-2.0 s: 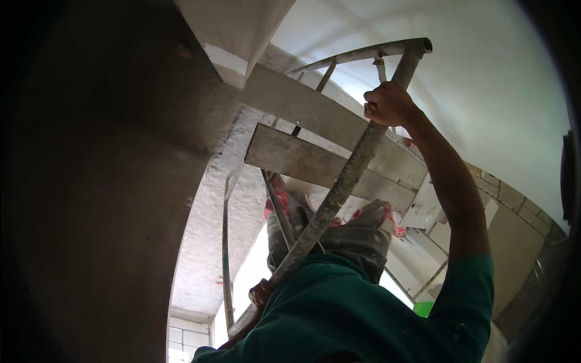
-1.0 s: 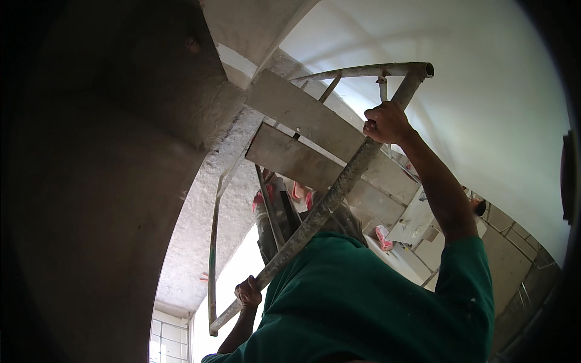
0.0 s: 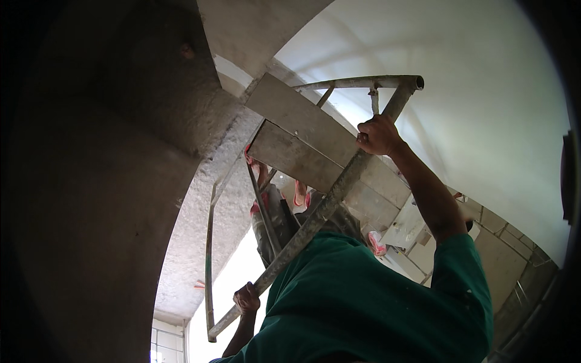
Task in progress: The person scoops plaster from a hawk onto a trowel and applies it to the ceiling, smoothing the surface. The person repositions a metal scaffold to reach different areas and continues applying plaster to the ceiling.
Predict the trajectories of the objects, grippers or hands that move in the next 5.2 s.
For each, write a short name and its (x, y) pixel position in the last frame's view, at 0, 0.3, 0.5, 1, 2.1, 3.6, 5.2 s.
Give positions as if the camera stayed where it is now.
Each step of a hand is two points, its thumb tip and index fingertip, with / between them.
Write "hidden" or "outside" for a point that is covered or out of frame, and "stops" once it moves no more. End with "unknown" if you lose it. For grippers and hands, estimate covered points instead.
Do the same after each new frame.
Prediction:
left hand: (250, 283)/(254, 292) (249, 282)/(253, 292) (250, 282)/(254, 291) (246, 280)/(246, 282) (279, 205)/(260, 201) (307, 321)/(300, 315) (429, 265)/(422, 261)
right hand: (360, 139)/(368, 139) (359, 138)/(367, 139) (360, 139)/(367, 139) (358, 138)/(364, 137) (296, 138)/(294, 133) (423, 292)/(415, 294) (501, 195)/(491, 188)

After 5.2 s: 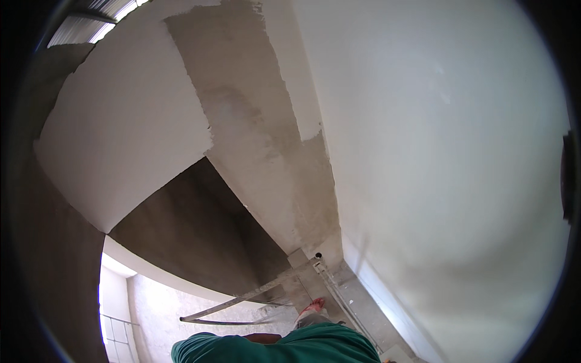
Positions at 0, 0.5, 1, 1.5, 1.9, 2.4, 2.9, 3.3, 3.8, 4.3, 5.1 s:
left hand: (288, 334)/(289, 336) (304, 305)/(307, 303) (320, 310)/(316, 307) (293, 303)/(295, 302) (304, 273)/(301, 272) (331, 288)/(329, 288) (326, 317)/(326, 313) (341, 335)/(339, 322) (343, 338)/(343, 327) (343, 346)/(345, 336) (343, 353)/(349, 347)
right hand: (354, 316)/(354, 314) (357, 314)/(356, 312) (358, 318)/(356, 318) (338, 330)/(340, 325) outside (283, 356)/(283, 356) outside outside outside outside outside

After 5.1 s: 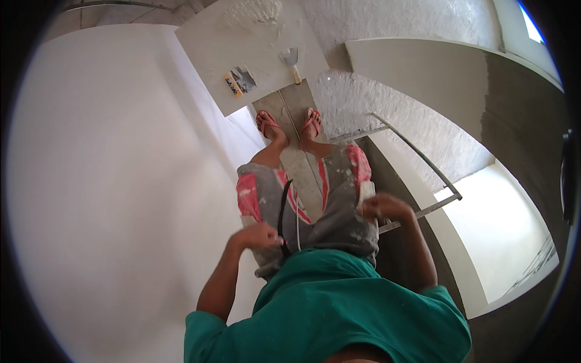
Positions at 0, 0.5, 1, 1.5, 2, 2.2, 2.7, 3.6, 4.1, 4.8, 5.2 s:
putty knife with cream handle: (292, 64) (292, 64) (292, 64) (293, 62) (283, 40) (280, 38) (278, 36) (279, 29) (277, 28) stops
wide scraper with yellow and black grip: (240, 82) (240, 82) (240, 82) (240, 82) (241, 81) (241, 81) (249, 50) (246, 35) (240, 36) (237, 32) (249, 37)
left hand: (278, 243)/(270, 244) (278, 134)/(275, 134) (266, 112)/(266, 108) (243, 98)/(240, 94) (239, 85)/(228, 90) (239, 86)/(229, 90) (253, 61)/(244, 58) (248, 36)/(244, 34) (241, 40)/(237, 36) (243, 39)/(236, 34) (252, 43)/(249, 37)
right hand: (361, 208)/(363, 215) (311, 120)/(319, 122) (308, 110)/(316, 111) (293, 72)/(302, 66) (289, 50)/(292, 48) (287, 47)/(290, 46) (283, 45)/(287, 45) (289, 35)/(290, 31) (285, 37)/(290, 33) stops

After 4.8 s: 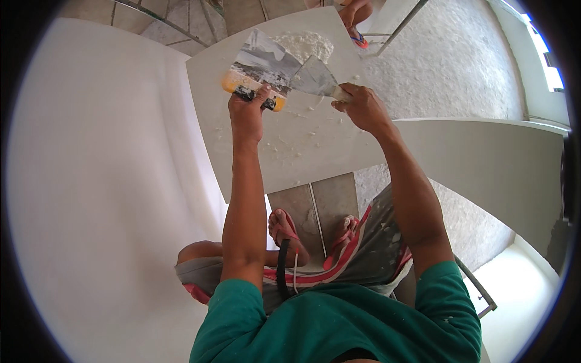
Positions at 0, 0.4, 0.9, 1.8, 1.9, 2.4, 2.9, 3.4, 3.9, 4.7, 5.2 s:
putty knife with cream handle: (324, 83) (326, 78) (330, 71) (352, 65) (352, 63) (349, 61) (331, 75) (339, 79) (326, 83) (332, 79) (310, 98)
wide scraper with yellow and black grip: (261, 71) (279, 84) (250, 87) (284, 68) (294, 71) (291, 73) (242, 67) (279, 88) (257, 84) (257, 105) (264, 81)
left hand: (268, 86)/(259, 76) (283, 96)/(279, 83) (235, 107)/(251, 82) (278, 91)/(295, 67) (291, 92)/(310, 69) (285, 86)/(280, 79) (245, 77)/(230, 65) (291, 108)/(287, 97) (266, 103)/(257, 109) (244, 130)/(270, 108) (260, 99)/(280, 78)
right hand: (335, 104)/(342, 90) (339, 103)/(343, 87) (340, 100)/(345, 84) (320, 85)/(334, 93) (316, 86)/(331, 90) (313, 90)/(331, 85) (328, 105)/(340, 106) (338, 104)/(347, 99) (333, 111)/(337, 101) (333, 106)/(340, 99) (333, 120)/(334, 106)

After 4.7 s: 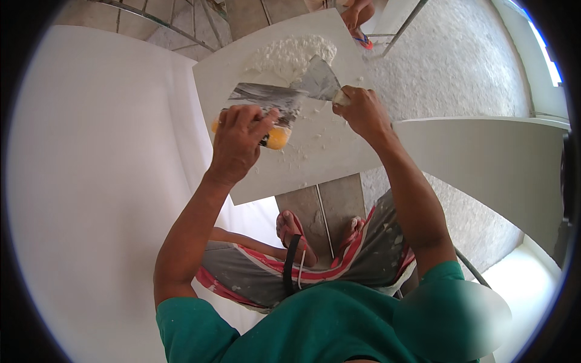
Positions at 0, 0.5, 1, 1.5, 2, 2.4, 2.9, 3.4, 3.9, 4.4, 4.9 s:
putty knife with cream handle: (328, 87) (319, 106) (380, 86) (356, 72) (349, 74) (331, 76) (340, 74) (338, 82) (361, 69) (352, 64) (358, 64)
wide scraper with yellow and black grip: (261, 111) (268, 87) (283, 69) (298, 70) (301, 79) (258, 63) (272, 82) (265, 49) (244, 137) (233, 165) (230, 151)
left hand: (250, 135)/(274, 114) (265, 105)/(283, 85) (284, 66)/(273, 68) (299, 92)/(310, 71) (296, 86)/(298, 84) (264, 78)/(254, 68) (275, 98)/(274, 80) (268, 74)/(260, 60) (238, 141)/(232, 137) (225, 162)/(223, 167) (224, 146)/(217, 154)
right hand: (336, 110)/(343, 102) (336, 124)/(337, 110) (385, 109)/(392, 104) (330, 84)/(335, 89) (322, 90)/(331, 89) (329, 98)/(346, 102) (346, 98)/(356, 92) (347, 104)/(353, 97) (360, 87)/(370, 94) (349, 83)/(361, 94) (355, 83)/(368, 96)

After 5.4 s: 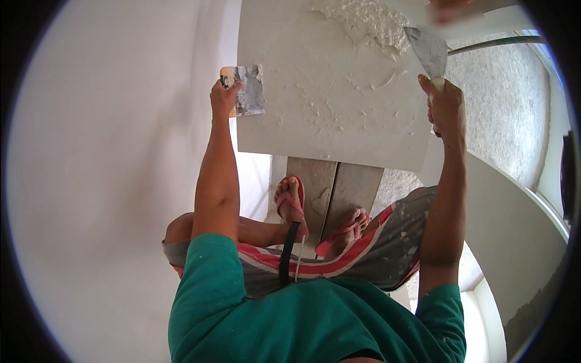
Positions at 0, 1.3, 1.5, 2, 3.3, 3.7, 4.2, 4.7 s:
putty knife with cream handle: (433, 61) (419, 61) (421, 60) (420, 61) (429, 69) (428, 68) (428, 68) (436, 76)
wide scraper with yellow and black grip: (243, 90) (265, 107) (253, 104) (256, 97) (243, 83) (252, 75) (263, 85) (245, 72)
left hand: (241, 83)/(229, 87) (252, 103)/(243, 112) (247, 95)/(237, 104) (253, 90)/(241, 91) (239, 78)/(230, 84) (249, 68)/(237, 68) (262, 76)/(249, 75) (244, 64)/(232, 67)
right hand: (420, 78)/(426, 98) (408, 80)/(417, 99) (410, 79)/(419, 99) (411, 79)/(420, 97) (419, 85)/(426, 105) (417, 86)/(425, 107) (416, 86)/(424, 106) (424, 92)/(432, 113)

